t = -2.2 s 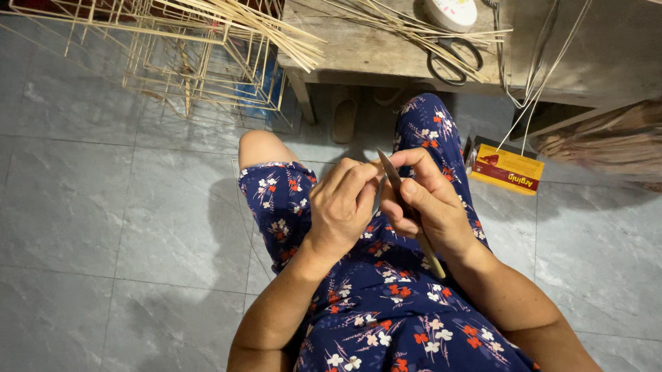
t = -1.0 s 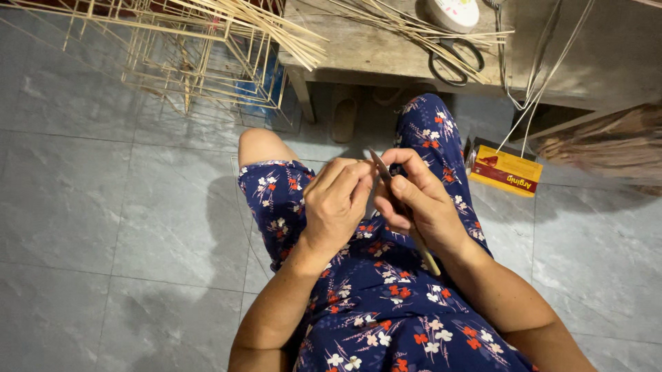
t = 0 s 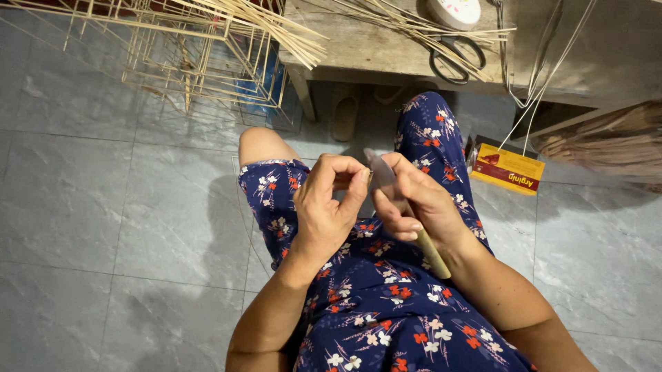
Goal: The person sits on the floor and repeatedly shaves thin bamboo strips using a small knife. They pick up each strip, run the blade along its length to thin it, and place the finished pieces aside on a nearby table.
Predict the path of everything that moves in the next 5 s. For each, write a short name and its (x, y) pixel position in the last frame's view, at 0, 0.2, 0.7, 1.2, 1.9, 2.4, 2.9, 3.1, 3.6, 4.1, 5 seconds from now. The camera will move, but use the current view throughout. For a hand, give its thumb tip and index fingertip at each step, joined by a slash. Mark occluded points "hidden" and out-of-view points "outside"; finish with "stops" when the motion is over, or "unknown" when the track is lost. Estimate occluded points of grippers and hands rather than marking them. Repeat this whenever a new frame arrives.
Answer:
small knife with pale handle: (408, 214) (408, 211) (411, 211) (402, 218) (399, 215) (399, 211) (403, 211) (398, 208) (396, 208) (398, 201) (422, 182)
thin split bamboo strips: (369, 172) (373, 171) (371, 172) (361, 158) (352, 154) (308, 151) (360, 146) (339, 127) (287, 106) (216, 90) (412, 110)
left hand: (365, 170)/(357, 168) (374, 179)/(365, 165) (368, 173)/(362, 169) (358, 165)/(351, 158) (348, 165)/(344, 157) (285, 145)/(269, 123) (359, 153)/(365, 148) (347, 140)/(351, 135) (311, 118)/(316, 113) (224, 93)/(218, 73) (337, 116)/(329, 89)
right hand: (408, 173)/(376, 168) (410, 172)/(383, 167) (415, 170)/(386, 162) (385, 185)/(367, 163) (371, 181)/(357, 164) (369, 176)/(358, 164) (374, 171)/(362, 162) (370, 175)/(357, 166) (369, 177)/(358, 169) (378, 167)/(370, 163) (406, 153)/(399, 151)

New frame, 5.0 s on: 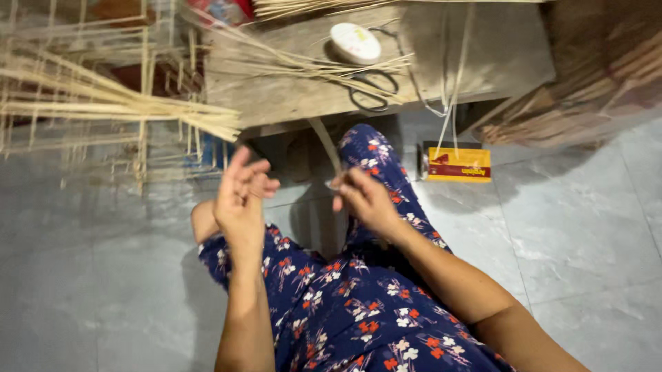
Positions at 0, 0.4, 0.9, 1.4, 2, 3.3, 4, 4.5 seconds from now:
small knife with pale handle: (362, 209) (477, 118) (475, 104) (459, 95) (468, 101) (362, 90) (360, 79) (386, 82)
thin split bamboo strips: (329, 150) (487, 65) (477, 57) (477, 53) (476, 54) (468, 52) stops
thin bamboo strip: hidden hidden hidden hidden hidden hidden (346, 76) (353, 58)
left hand: (259, 175)/(245, 153) (306, 215)/(309, 205) (309, 217)/(310, 209) stops
right hand: (339, 187)/(333, 186) (475, 78)/(471, 74) (481, 82)/(484, 80) (445, 87)/(454, 85) (464, 74)/(464, 76) (345, 88)/(353, 79) (347, 79)/(353, 71) (357, 64)/(354, 62)

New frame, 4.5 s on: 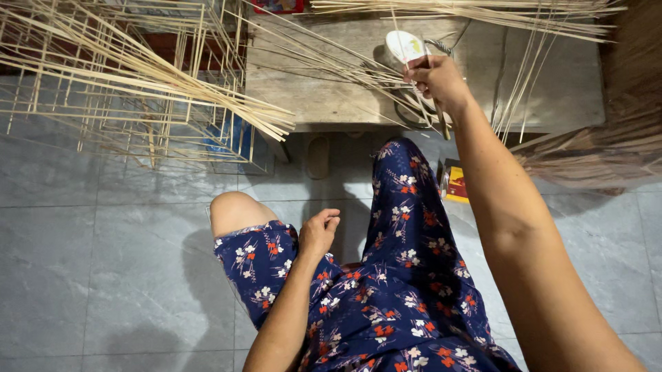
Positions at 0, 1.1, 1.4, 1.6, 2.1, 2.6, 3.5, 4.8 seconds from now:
small knife with pale handle: (437, 98) (382, 200) (397, 227) (406, 251) (405, 287) (401, 287) (402, 281) (403, 274)
thin bamboo strip: (408, 67) (349, 185) (375, 224) (365, 232) (361, 232) (359, 234) (362, 242) (356, 237)
left hand: (337, 218)/(336, 210) (377, 240)/(396, 231) (370, 238)/(374, 224) (366, 235)/(360, 221) (365, 240)/(357, 232) (361, 239)/(354, 236) (358, 242)/(357, 242) (355, 240)/(356, 236)
right hand: (410, 75)/(408, 71) (354, 182)/(349, 184) (391, 191)/(360, 186) (409, 225)/(381, 197) (395, 258)/(368, 229) (387, 257)/(366, 231) (388, 249)/(372, 237) (383, 240)/(366, 230)

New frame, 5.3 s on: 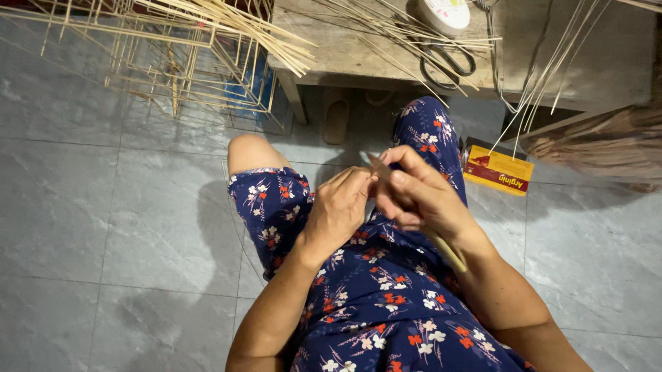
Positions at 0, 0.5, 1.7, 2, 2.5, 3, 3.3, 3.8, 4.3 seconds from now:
small knife with pale handle: (415, 212) (410, 230) (405, 202) (394, 206) (404, 188) (407, 192) (411, 184) (412, 184) (419, 123)
thin bamboo strip: (372, 176) (370, 161) (316, 144) (363, 169) (379, 171) (351, 147) (335, 126) (348, 123) (413, 82)
left hand: (368, 178)/(372, 175) (369, 191)/(366, 171) (291, 198)/(287, 196) (360, 237)/(365, 230) (332, 216)/(337, 194) (348, 198)/(355, 191) (340, 196)/(345, 190) (348, 190)/(352, 181) (362, 148)/(365, 139)
right hand: (399, 172)/(383, 167) (377, 194)/(371, 176) (378, 166)/(368, 164) (365, 175)/(360, 179) (372, 172)/(375, 179) (377, 166)/(377, 173) (384, 163)/(383, 163) (390, 157)/(379, 156) (397, 100)/(392, 105)

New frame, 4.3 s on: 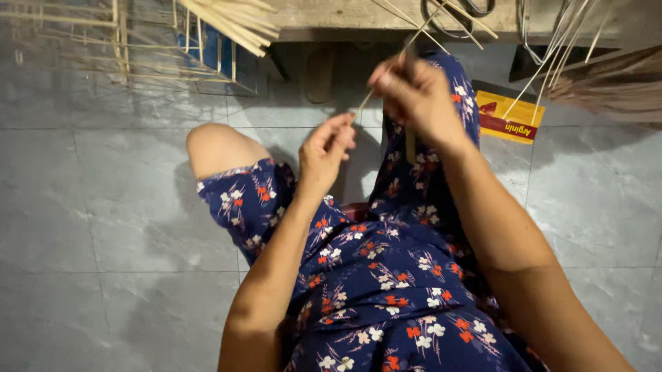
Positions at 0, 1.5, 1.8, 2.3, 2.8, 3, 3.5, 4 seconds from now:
small knife with pale handle: (410, 103) (441, 236) (388, 175) (359, 141) (404, 162) (433, 172) (418, 211) (416, 211)
thin bamboo strip: (401, 54) (468, 179) (365, 129) (332, 105) (342, 158) (361, 174) (367, 163) (366, 162)
thin bamboo strip: hidden hidden (291, 156) (307, 170) (353, 208) (324, 167) (383, 155) (397, 152)
left hand: (348, 132)/(350, 120) (311, 161)/(305, 156) (302, 167)/(299, 162) (327, 203)/(329, 192) (352, 157)/(344, 140) (355, 152)/(348, 134) (358, 154)/(357, 140) (361, 153)/(359, 140)
right hand: (383, 77)/(378, 83) (435, 228)/(417, 223) (363, 164)/(359, 134) (334, 116)/(328, 108) (389, 121)/(362, 134) (430, 132)/(397, 132) (402, 175)/(376, 142) (401, 173)/(376, 142)

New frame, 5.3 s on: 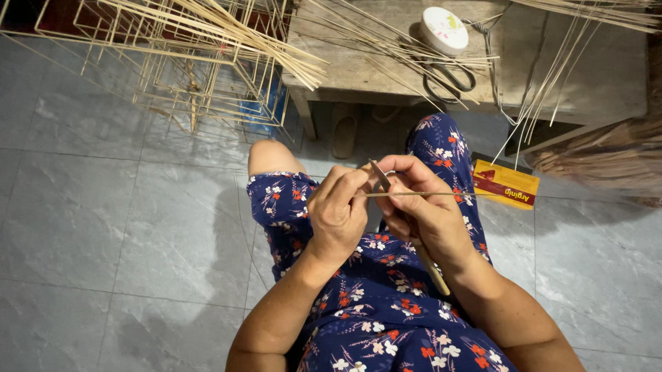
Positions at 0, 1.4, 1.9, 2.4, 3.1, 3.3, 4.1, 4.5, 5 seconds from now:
small knife with pale handle: (409, 226) (417, 219) (426, 231) (400, 230) (402, 221) (403, 216) (425, 184) (402, 203) (561, 148)
thin bamboo strip: (370, 174) (377, 175) (371, 166) (362, 142) (296, 149) (305, 137) (441, 125) (366, 129) (568, 86)
thin bamboo strip: (424, 193) (385, 187) (374, 190) (300, 191) (149, 195) (209, 184) (315, 165) (328, 126) hidden
left hand: (366, 178)/(367, 173) (372, 176)/(373, 171) (387, 184)/(387, 166) (357, 165)/(357, 163) (228, 165)/(230, 167) (269, 176)/(269, 184) (332, 167)/(347, 154) (355, 139)/(368, 124) (369, 173)/(372, 163)
right hand: (395, 192)/(381, 170) (401, 176)/(387, 168) (396, 183)/(387, 174) (360, 188)/(355, 183) (372, 185)/(367, 183) (379, 168)/(364, 173) (406, 154)/(399, 160) (376, 191)/(374, 181) (555, 101)/(547, 102)

